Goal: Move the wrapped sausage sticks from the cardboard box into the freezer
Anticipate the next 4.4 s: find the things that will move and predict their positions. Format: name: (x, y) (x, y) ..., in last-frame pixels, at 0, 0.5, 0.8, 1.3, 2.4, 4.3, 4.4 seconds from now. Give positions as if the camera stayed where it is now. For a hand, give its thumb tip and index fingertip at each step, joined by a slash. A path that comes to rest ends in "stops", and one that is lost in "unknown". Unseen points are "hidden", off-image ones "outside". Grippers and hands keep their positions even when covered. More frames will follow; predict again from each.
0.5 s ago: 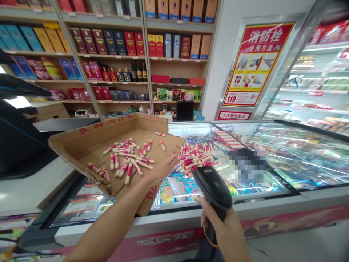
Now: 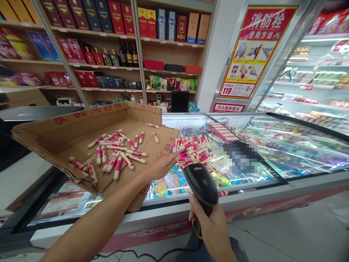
black handheld barcode scanner: (201, 186) (201, 185) (202, 185) (208, 186) (223, 180) (197, 171) (199, 174)
pink-wrapped sausage stick: (184, 156) (184, 156) (184, 156) (177, 145) (194, 139) hidden hidden
pink-wrapped sausage stick: (153, 125) (153, 125) (153, 125) (153, 125) (153, 125) (151, 114) (155, 114)
left hand: (180, 158)/(179, 164) (180, 158)/(178, 165) (179, 157)/(178, 164) (176, 152)/(178, 155) (192, 140)/(193, 143) (151, 115)/(149, 115) (153, 115)/(153, 118)
right hand: (190, 194)/(190, 203) (190, 192)/(190, 202) (191, 193)/(191, 205) (198, 194)/(196, 201) (211, 187)/(214, 212) (188, 180)/(184, 184) (190, 184)/(186, 184)

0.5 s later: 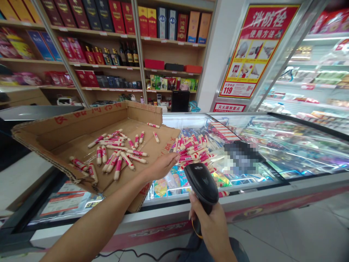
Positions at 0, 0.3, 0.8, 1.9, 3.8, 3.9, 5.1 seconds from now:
black handheld barcode scanner: (202, 185) (203, 185) (209, 186) (224, 181) (198, 171) (200, 174) (213, 182)
pink-wrapped sausage stick: (185, 156) (185, 156) (178, 145) (195, 139) hidden hidden hidden
pink-wrapped sausage stick: (153, 125) (153, 125) (153, 125) (153, 125) (152, 113) (155, 114) (197, 153)
left hand: (181, 158)/(178, 165) (180, 157)/(178, 164) (176, 152)/(178, 155) (192, 140)/(193, 143) (151, 115)/(150, 115) (153, 115)/(154, 117) (192, 153)/(196, 155)
right hand: (191, 193)/(191, 202) (191, 193)/(192, 205) (199, 195)/(197, 201) (212, 188)/(215, 213) (189, 180)/(185, 184) (191, 184)/(187, 185) (201, 189)/(199, 194)

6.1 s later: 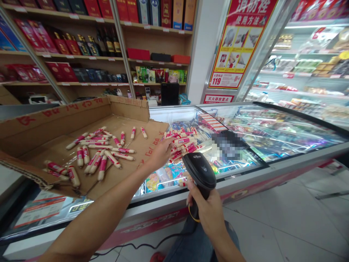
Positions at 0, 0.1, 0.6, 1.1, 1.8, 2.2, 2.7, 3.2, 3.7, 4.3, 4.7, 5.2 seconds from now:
black handheld barcode scanner: (200, 173) (202, 174) (213, 177) (212, 177) (195, 170) (187, 166) (191, 169) (200, 176) (197, 176) (194, 174) (193, 175) (199, 175)
pink-wrapped sausage stick: (144, 132) (144, 132) (144, 132) (144, 132) (144, 132) (145, 132) (158, 121) (173, 145) (179, 148) (180, 149) (181, 149) (171, 141)
left hand: (172, 143)/(178, 140) (170, 142)/(175, 140) (177, 142)/(178, 142) (174, 140)/(173, 141) (147, 135)/(143, 136) (144, 136)/(142, 138) (151, 125)/(152, 128) (171, 147)/(174, 147) (173, 152)/(177, 150) (174, 153)/(177, 153) (174, 153)/(177, 150) (166, 144)/(169, 140)
right hand: (188, 181)/(187, 185) (190, 181)/(189, 186) (200, 185)/(198, 191) (199, 185)/(198, 197) (182, 179)/(186, 201) (175, 175)/(180, 195) (180, 178)/(180, 183) (189, 185)/(190, 194) (186, 184)/(186, 193) (183, 182)/(183, 190) (183, 183)/(184, 194) (189, 183)/(187, 189)

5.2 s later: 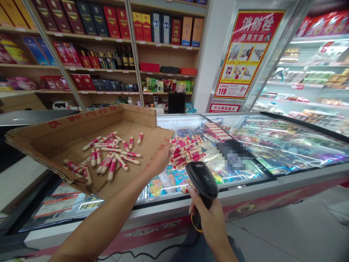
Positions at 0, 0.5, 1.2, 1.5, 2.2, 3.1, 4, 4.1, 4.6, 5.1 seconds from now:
black handheld barcode scanner: (202, 182) (213, 183) (210, 186) hidden hidden (206, 184) (199, 182) (199, 182) (199, 182) (205, 184)
pink-wrapped sausage stick: (176, 148) (181, 142) hidden hidden hidden hidden hidden hidden hidden hidden
pink-wrapped sausage stick: (140, 138) (140, 138) (140, 138) (140, 138) (142, 136) (180, 146) (184, 152) (184, 152) (184, 152) (176, 150)
left hand: (171, 150)/(174, 147) (178, 143)/(179, 147) (162, 142)/(164, 144) (141, 139)/(137, 141) (137, 139)/(137, 140) (177, 152)/(183, 148) (178, 158)/(185, 154) (178, 158)/(185, 155) (179, 157)/(185, 155) (173, 152)/(178, 149)
right hand: (191, 189)/(190, 195) (200, 189)/(198, 194) (197, 192)/(199, 214) unknown

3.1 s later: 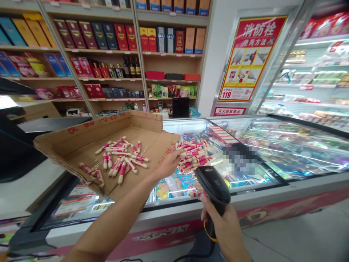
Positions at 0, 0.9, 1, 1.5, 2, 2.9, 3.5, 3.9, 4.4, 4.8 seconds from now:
black handheld barcode scanner: (213, 187) (206, 185) (206, 185) (206, 185) (213, 187) (222, 190) (207, 192) (201, 193) (201, 193) (204, 188)
pink-wrapped sausage stick: (186, 149) (191, 155) (191, 155) (190, 155) (183, 153) (187, 146) hidden hidden hidden hidden
pink-wrapped sausage stick: (142, 159) (142, 159) (142, 159) (142, 159) (142, 159) (142, 159) (142, 159) (145, 161) (139, 155) (163, 143)
left hand: (184, 155)/(189, 152) (185, 161)/(191, 158) (185, 161)/(191, 158) (185, 160)/(191, 158) (180, 155)/(184, 152) (183, 151)/(187, 151) (139, 160)/(138, 163) (147, 161)/(140, 166) (138, 160)/(139, 168) (164, 146)/(161, 153)
right hand: (201, 193)/(198, 198) (197, 192)/(197, 202) (196, 192)/(196, 201) (196, 191)/(193, 198) (201, 193)/(199, 199) (210, 198)/(210, 213) (194, 203)/(200, 225) (188, 205)/(195, 232) (188, 204)/(193, 225) (192, 199)/(193, 209)

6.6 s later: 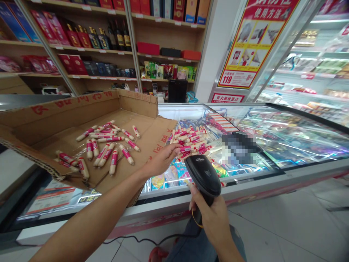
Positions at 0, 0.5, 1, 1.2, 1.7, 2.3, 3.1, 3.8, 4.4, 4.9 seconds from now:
black handheld barcode scanner: (203, 177) (203, 177) (208, 178) (214, 180) (224, 184) (209, 188) (204, 188) (203, 179) (200, 179) (199, 177)
pink-wrapped sausage stick: (185, 149) (184, 149) (173, 138) (173, 133) (183, 133) hidden hidden hidden hidden hidden
pink-wrapped sausage stick: (127, 154) (127, 154) (127, 154) (127, 154) (127, 154) (132, 145) (139, 134) (181, 152) stops
left hand: (180, 149)/(183, 152) (179, 149)/(183, 151) (170, 141)/(173, 140) (170, 134)/(173, 134) (180, 131)/(180, 138) (133, 154)/(125, 158) (135, 142)/(136, 141) (173, 156)/(173, 155) stops
right hand: (190, 185)/(190, 197) (190, 184)/(189, 194) (197, 187)/(197, 196) (202, 189)/(199, 196) (212, 192)/(211, 210) (196, 199)/(200, 223) (190, 200)/(191, 216) (192, 188)/(193, 200) (190, 187)/(190, 198) (189, 186)/(191, 197)

